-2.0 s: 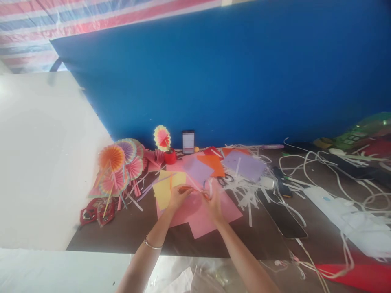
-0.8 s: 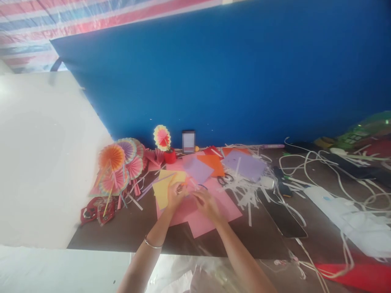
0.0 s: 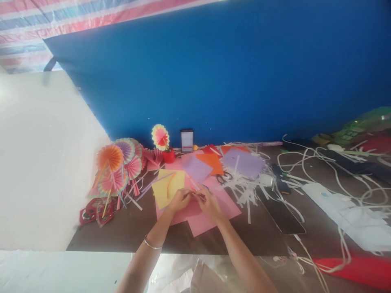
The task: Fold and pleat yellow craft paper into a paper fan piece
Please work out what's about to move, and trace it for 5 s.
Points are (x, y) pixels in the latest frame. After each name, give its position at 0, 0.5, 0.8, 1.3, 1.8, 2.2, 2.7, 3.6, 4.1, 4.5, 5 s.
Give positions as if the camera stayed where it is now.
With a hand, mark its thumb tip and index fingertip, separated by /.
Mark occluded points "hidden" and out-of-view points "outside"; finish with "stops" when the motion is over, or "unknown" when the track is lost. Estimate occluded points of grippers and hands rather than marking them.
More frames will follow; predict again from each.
right hand: (196, 195)/(195, 183) (196, 195)/(195, 183) (196, 195)/(194, 185) (196, 195)/(194, 187) (196, 194)/(194, 188) (197, 194)/(194, 189) (196, 196)/(190, 190) (199, 193)/(195, 191) (197, 193)/(193, 189) stops

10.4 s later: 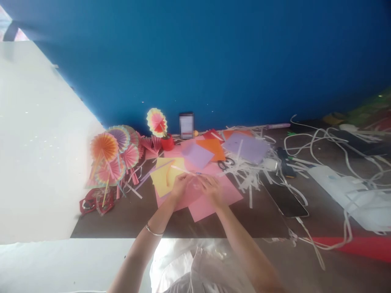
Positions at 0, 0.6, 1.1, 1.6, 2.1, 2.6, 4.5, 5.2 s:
roll of double-sided tape: (206, 181) (206, 181) (206, 181) (208, 180) (207, 181) (207, 181) (209, 175) (223, 178)
orange paper strip: (185, 171) (184, 170) (184, 170) (186, 175) (188, 175) (189, 176) (182, 179) (169, 171)
left hand: (190, 173)/(193, 173) (188, 172)/(190, 172) (189, 172)/(189, 174) (184, 174)/(179, 163) (191, 178)/(195, 177) (192, 179)/(197, 178) (176, 166)/(177, 165) (162, 163)/(165, 165)
right hand: (200, 181)/(195, 177) (200, 180)/(196, 177) (200, 180)/(196, 177) (202, 178)/(199, 178) (201, 179)/(197, 177) (200, 179)/(197, 177) (218, 175)/(210, 172) (212, 173)/(212, 174)

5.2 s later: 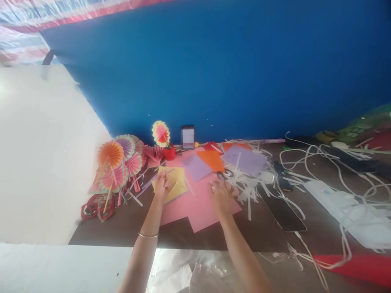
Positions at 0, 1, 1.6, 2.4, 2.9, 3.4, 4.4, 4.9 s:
yellow paper sheet with purple edge: (171, 186) (171, 186) (171, 186) (172, 186) (188, 187) (189, 191) stops
yellow paper sheet: (163, 169) (163, 169) (163, 169) (163, 170) (174, 172) stops
curved orange paper strip: hidden hidden hidden hidden (192, 192) (197, 191) (196, 184) (193, 189)
orange paper strip: (170, 179) (172, 178) (185, 184) hidden hidden (178, 177) (161, 173) (161, 173)
left hand: (164, 171)/(166, 173) (169, 179)/(171, 170) (187, 185)/(190, 185) (173, 177)/(169, 181) (185, 177)/(184, 182) (179, 177)/(178, 174) (189, 187)/(190, 190) (192, 190)/(195, 191)
right hand: (211, 183)/(211, 184) (198, 192)/(193, 189) (203, 188)/(199, 185) (199, 190)/(193, 186) (197, 190)/(194, 187) (204, 184)/(208, 181) (211, 182)/(216, 178) (198, 191)/(193, 189)

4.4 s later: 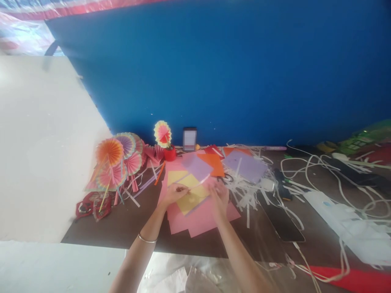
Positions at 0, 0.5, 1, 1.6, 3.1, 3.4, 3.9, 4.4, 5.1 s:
curved orange paper strip: (195, 188) (192, 193) (192, 193) (193, 194) (193, 192) (191, 192) (188, 185) (189, 191) (193, 196)
white tape backing strip: (205, 179) (201, 182) (200, 182) (199, 181) (197, 180) (199, 189) (214, 184) (239, 182) hidden
left hand: (188, 190)/(189, 194) (191, 194)/(194, 195) (190, 195)/(193, 198) (190, 196)/(187, 203) (192, 195)/(193, 200) (190, 194)/(191, 197) (175, 186)/(171, 189) (180, 188)/(178, 194) (191, 194)/(191, 201)
right hand: (211, 187)/(216, 183) (197, 195)/(192, 192) (196, 196)/(191, 194) (196, 196)/(192, 195) (197, 194)/(194, 194) (203, 190)/(201, 190) (224, 183)/(223, 184) (241, 188)/(242, 180) (202, 199)/(197, 197)

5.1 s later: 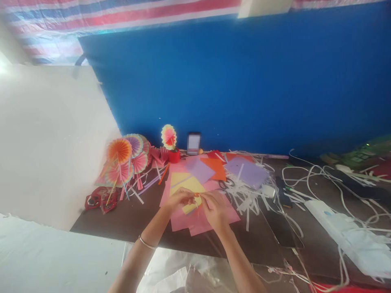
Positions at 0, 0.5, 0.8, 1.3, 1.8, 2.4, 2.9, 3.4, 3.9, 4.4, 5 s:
curved orange paper strip: (195, 195) (216, 212) (221, 210) (217, 215) (196, 188) (184, 181) stops
left hand: (193, 193)/(193, 200) (188, 211)/(190, 213) (161, 184)/(165, 178) (177, 186)/(175, 187) (180, 182)/(179, 177) (181, 180)/(183, 178) (182, 181)/(185, 180) (182, 181)/(186, 180) (181, 180)/(184, 181) stops
right hand: (204, 198)/(200, 196) (225, 192)/(226, 189) (225, 192)/(225, 191) (215, 194)/(215, 194) (192, 186)/(195, 190) (184, 182)/(186, 184) (182, 181)/(184, 183) (182, 181)/(184, 183) (183, 181)/(184, 184) (181, 181)/(184, 183) (185, 181)/(186, 183)

